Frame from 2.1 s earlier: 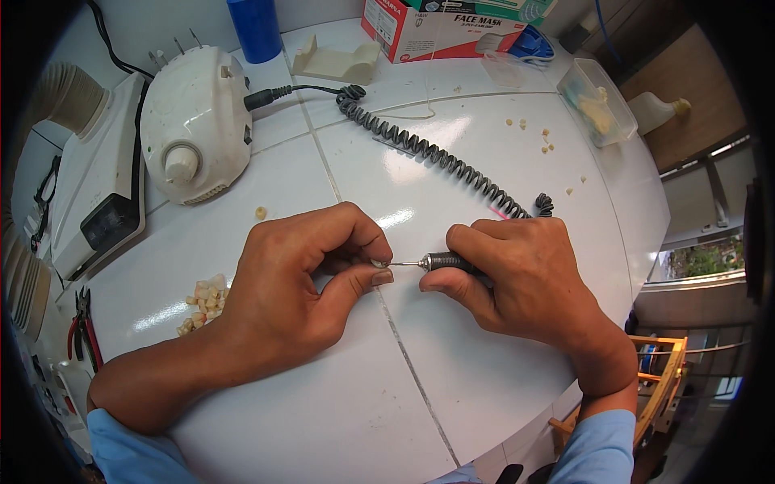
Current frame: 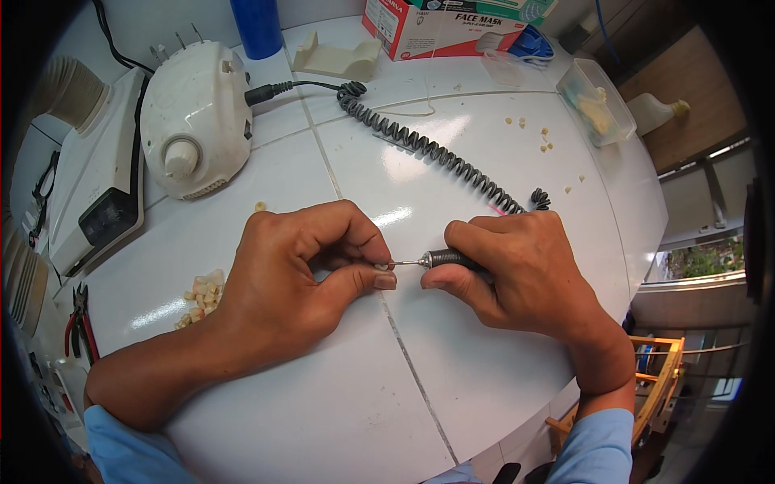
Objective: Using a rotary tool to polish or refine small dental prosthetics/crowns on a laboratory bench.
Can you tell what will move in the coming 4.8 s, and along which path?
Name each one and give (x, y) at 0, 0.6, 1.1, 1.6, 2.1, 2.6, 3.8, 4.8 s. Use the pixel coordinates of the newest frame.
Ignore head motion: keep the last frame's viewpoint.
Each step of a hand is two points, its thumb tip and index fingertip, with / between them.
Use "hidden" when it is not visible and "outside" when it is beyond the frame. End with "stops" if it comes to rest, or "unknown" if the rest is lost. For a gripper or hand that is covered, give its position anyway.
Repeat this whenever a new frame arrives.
dark rotary handpiece with coiled cord: (449, 258) (449, 259) (449, 259) (449, 261) (450, 257) hidden (455, 257) (469, 248)
left hand: (372, 275)/(372, 265) (374, 278)/(374, 267) (376, 278)/(374, 267) (374, 278)/(371, 266) (375, 277)/(372, 266) (375, 278)/(372, 267) (372, 269)/(377, 255) (378, 267)/(381, 251)

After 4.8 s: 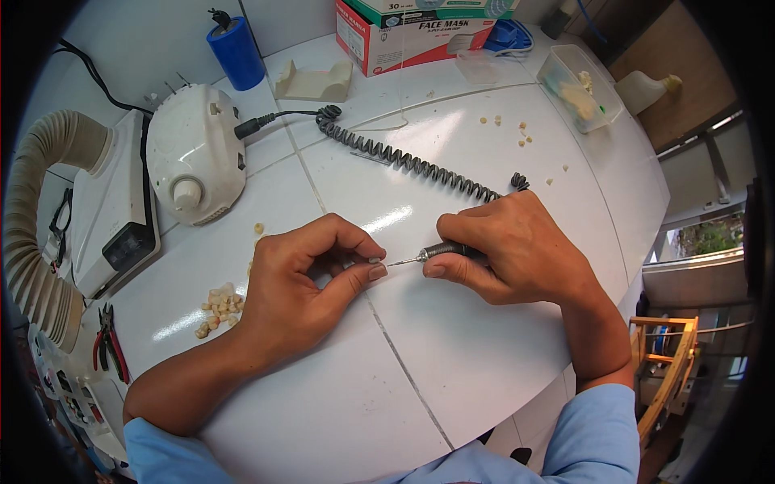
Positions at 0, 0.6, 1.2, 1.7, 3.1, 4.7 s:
dark rotary handpiece with coiled cord: (449, 248) (440, 262) (441, 257) stops
small dental crown: (374, 260) (377, 272) stops
left hand: (366, 271)/(368, 257) (379, 283)/(369, 268) (377, 284)/(367, 270) (382, 286)/(367, 276) stops
right hand: (424, 269)/(469, 257) (417, 283)/(466, 266) (415, 281)/(463, 262) (416, 283)/(463, 264) (416, 280)/(463, 263) (419, 277)/(463, 263)

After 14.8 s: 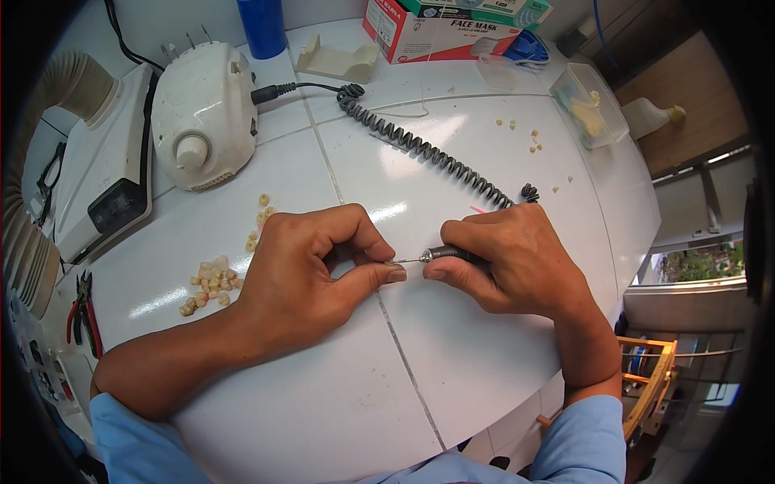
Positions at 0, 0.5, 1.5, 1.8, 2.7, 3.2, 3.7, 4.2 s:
left hand: (397, 274)/(373, 263) (382, 274)/(367, 264) (386, 274)/(369, 261) (387, 275)/(369, 262) (382, 272)/(372, 265) (386, 272)/(373, 263) stops

